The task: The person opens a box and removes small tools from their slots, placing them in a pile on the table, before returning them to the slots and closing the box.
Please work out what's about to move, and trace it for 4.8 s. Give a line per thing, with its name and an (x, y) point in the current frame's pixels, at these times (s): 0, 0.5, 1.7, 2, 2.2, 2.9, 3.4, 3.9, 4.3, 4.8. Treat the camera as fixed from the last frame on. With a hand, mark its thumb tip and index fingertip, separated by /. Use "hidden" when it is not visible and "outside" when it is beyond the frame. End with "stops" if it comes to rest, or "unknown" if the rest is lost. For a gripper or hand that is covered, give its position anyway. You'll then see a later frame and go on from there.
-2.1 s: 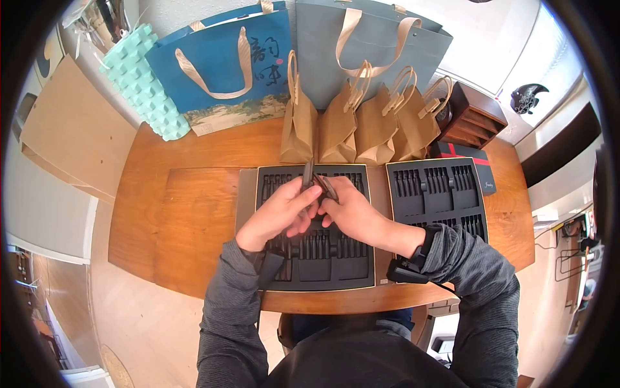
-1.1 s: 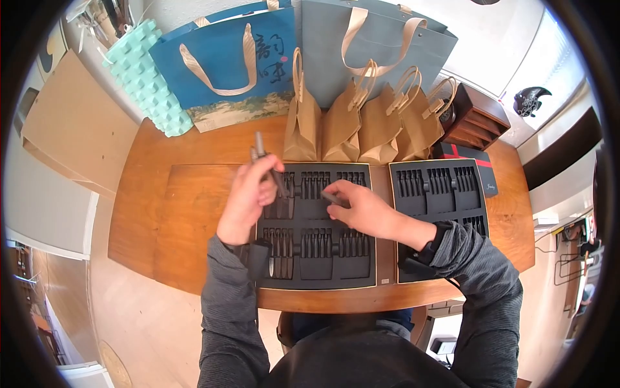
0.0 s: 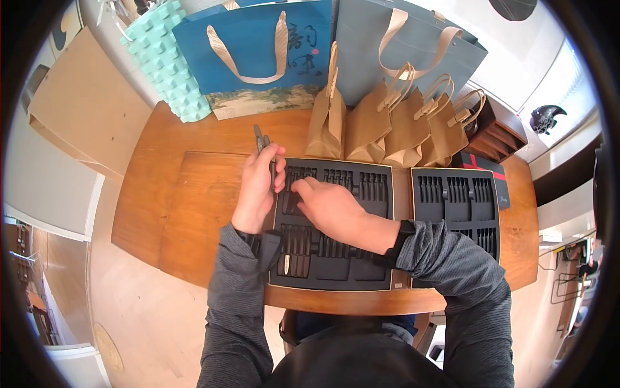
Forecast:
bunch of slim dark tools: (266, 158) (267, 157) (277, 163) (282, 165) (285, 167) (291, 166) (288, 164) (289, 164) (288, 164) (265, 157)
left hand: (273, 144)/(281, 152) (273, 144)/(281, 147) (287, 151)/(296, 151) (293, 156)/(301, 157) (297, 156)/(301, 161) (300, 160)/(307, 157) (299, 158)/(305, 156) (298, 158)/(303, 157) (296, 156)/(302, 156) (267, 145)/(277, 141)
right hand: (304, 207)/(299, 193) (303, 200)/(291, 191) (328, 203)/(312, 197) (326, 200)/(314, 198) (327, 197)/(319, 194) (327, 215)/(316, 205) (330, 260)/(325, 255) (328, 289)/(320, 277) (308, 275)/(303, 264) (303, 266)/(296, 256)

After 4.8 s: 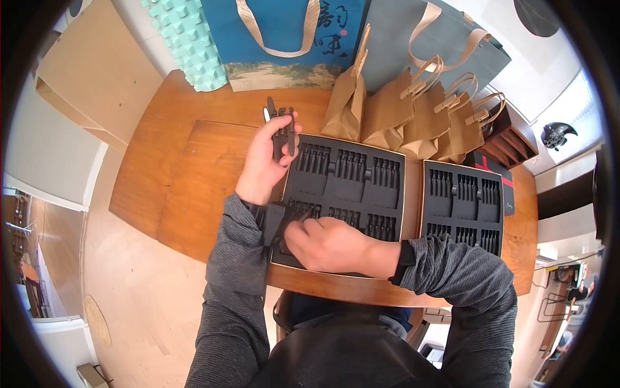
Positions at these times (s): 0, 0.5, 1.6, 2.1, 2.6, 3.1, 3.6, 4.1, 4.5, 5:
bunch of slim dark tools: (282, 130) (264, 128) (289, 136) (305, 144) (267, 127) (275, 129) (276, 130) (275, 129) (272, 130) (247, 126)
slim dark tool with silver end: hidden hidden (323, 174) (312, 156) (268, 136) (275, 140) (276, 140) (277, 141) (272, 140) (249, 135)
left hand: (286, 118)/(296, 116) (265, 113)/(273, 110) (297, 125)/(310, 128) (314, 131)/(323, 130) (274, 115)/(281, 114) (284, 118)/(290, 115) (284, 118)/(289, 116) (284, 117)/(290, 117) (278, 116)/(283, 114) (252, 111)/(257, 111)
right hand: (311, 246)/(305, 235) (304, 244)/(286, 226) (335, 208)/(317, 188) (329, 185)/(311, 168) (304, 226)/(294, 214) (303, 232)/(299, 225) (304, 241)/(296, 230) (320, 242)/(314, 236) stops

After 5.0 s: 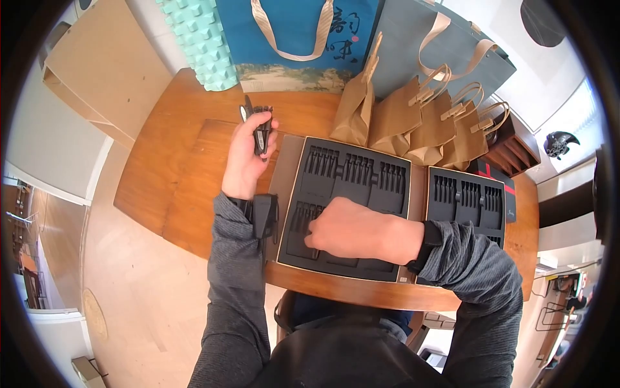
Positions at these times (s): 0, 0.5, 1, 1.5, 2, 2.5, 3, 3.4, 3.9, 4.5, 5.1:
open box with black slotted trays: (417, 220) (417, 220) (417, 220) (417, 220) (417, 220) (417, 220) (419, 225) (407, 230) (335, 217) (285, 206) (314, 214)
bunch of slim dark tools: (259, 127) (240, 128) (242, 127) (234, 127) (254, 128) (284, 144) (291, 167) (273, 165) (210, 155) (186, 153) (204, 160)
slim dark tool with silver end: (260, 136) (241, 134) (244, 134) (235, 133) (255, 136) hidden hidden hidden hidden hidden hidden
left hand: (264, 113)/(269, 112) (242, 112)/(246, 112) (245, 112)/(249, 112) (237, 112)/(241, 111) (262, 115)/(268, 111) (303, 147)/(298, 141) (305, 179)/(292, 182) (283, 178)/(274, 179) (222, 164)/(217, 164) (192, 161)/(188, 167) (211, 167)/(205, 175)
right hand: (328, 241)/(325, 239) (309, 228)/(303, 223) (286, 218)/(288, 214) (281, 209)/(286, 209) (393, 199)/(396, 191) (508, 218)/(516, 224) (503, 237)/(505, 252) (509, 241)/(509, 257) (462, 246)/(459, 263) (419, 245)/(429, 250) (435, 244)/(445, 248)

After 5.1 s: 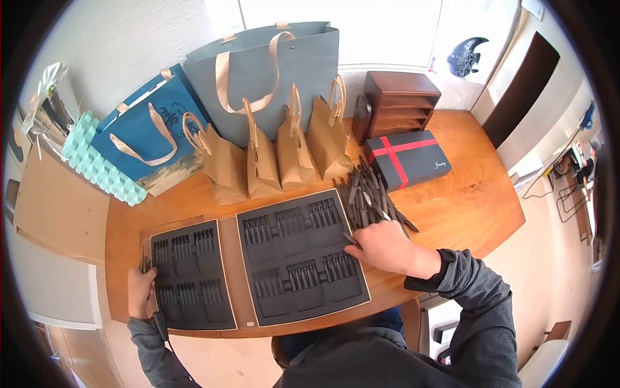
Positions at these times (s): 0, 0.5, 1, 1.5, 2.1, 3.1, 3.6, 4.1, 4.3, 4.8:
bunch of slim dark tools: (145, 265) (200, 233) (284, 218) (285, 216) (286, 216) (279, 213) stops
slim dark tool with silver end: hidden (355, 201) (351, 190) (326, 218) (326, 218) (322, 216) (322, 217) stops
left hand: (152, 268)/(151, 275) (219, 236)/(217, 231) (300, 210)/(301, 207) (301, 215)/(303, 209) (301, 217)/(303, 210) (294, 210)/(295, 206) stops
right hand: (349, 250)/(367, 246) (345, 209)/(355, 218) (341, 181)/(339, 193) (359, 169)/(353, 176) (344, 192)/(349, 194) (320, 222)/(336, 224) (321, 227)/(331, 220) (323, 225)/(334, 225) stops

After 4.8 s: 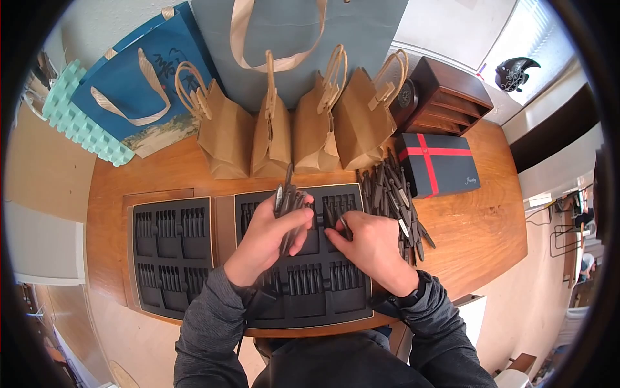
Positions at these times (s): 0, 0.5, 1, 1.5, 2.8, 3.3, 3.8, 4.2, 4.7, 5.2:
bunch of slim dark tools: (288, 206) (288, 206) (292, 208) (307, 218) hidden (287, 205) stops
right hand: (332, 231)/(347, 231) (331, 239)/(331, 224) (331, 237)/(332, 212) (319, 251)/(323, 196) (339, 226)/(345, 208) (337, 226)/(341, 208) (341, 231)/(343, 218) (339, 231)/(340, 216) (345, 249)/(340, 231) (357, 234)/(349, 213)

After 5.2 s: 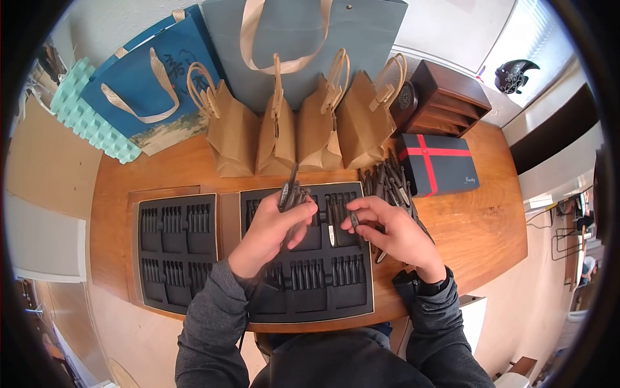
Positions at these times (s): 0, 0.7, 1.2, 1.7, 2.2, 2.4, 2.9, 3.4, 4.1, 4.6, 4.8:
bunch of slim dark tools: (293, 198) (293, 198) (293, 200) (294, 199) (293, 198) (292, 199) (280, 194) (280, 195) (286, 196) stops
slim dark tool with silver end: (330, 223) (330, 223) (330, 223) (332, 224) (335, 223) (336, 237) (334, 208) hidden hidden hidden hidden
left hand: (312, 204)/(310, 207) (313, 205)/(310, 207) (313, 204)/(311, 207) (313, 205)/(311, 207) (313, 206)/(312, 203) (312, 204)/(312, 196) (302, 199)/(299, 192) (302, 197)/(299, 191) (307, 203)/(304, 197) stops
right hand: (358, 229)/(351, 209) (350, 244)/(352, 237) (346, 244)/(345, 232) (341, 240)/(332, 230) (342, 231)/(338, 222) (341, 238)/(334, 232) (343, 225)/(339, 199) (361, 216)/(361, 205) (349, 245)/(341, 232) (343, 247)/(338, 229) (342, 247)/(335, 226)

